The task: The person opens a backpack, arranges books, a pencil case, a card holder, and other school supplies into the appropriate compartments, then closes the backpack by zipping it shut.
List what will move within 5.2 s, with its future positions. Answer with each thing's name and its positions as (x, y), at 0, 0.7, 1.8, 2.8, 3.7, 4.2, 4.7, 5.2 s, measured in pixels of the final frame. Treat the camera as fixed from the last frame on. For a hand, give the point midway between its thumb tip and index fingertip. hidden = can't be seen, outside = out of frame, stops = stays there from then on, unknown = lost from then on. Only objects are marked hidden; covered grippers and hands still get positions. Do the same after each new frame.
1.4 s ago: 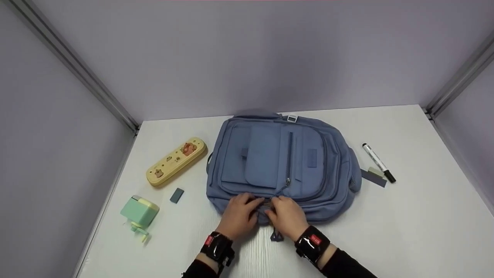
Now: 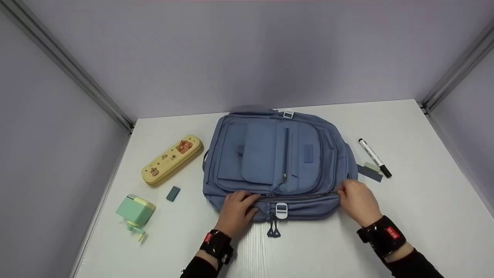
left hand: (258, 202) (296, 202) (310, 216) (267, 212) (308, 210) (292, 211) (286, 212) (280, 211)
right hand: (340, 193) (346, 189) (351, 190) (357, 186) (353, 186) (345, 162) (340, 138) (315, 161)

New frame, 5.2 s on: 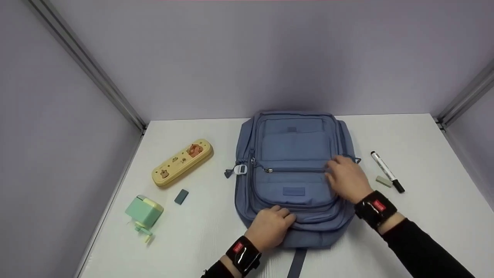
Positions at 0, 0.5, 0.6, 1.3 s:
left hand: (289, 221) (260, 214) (256, 213) unknown
right hand: (326, 171) (318, 202) (319, 202) unknown

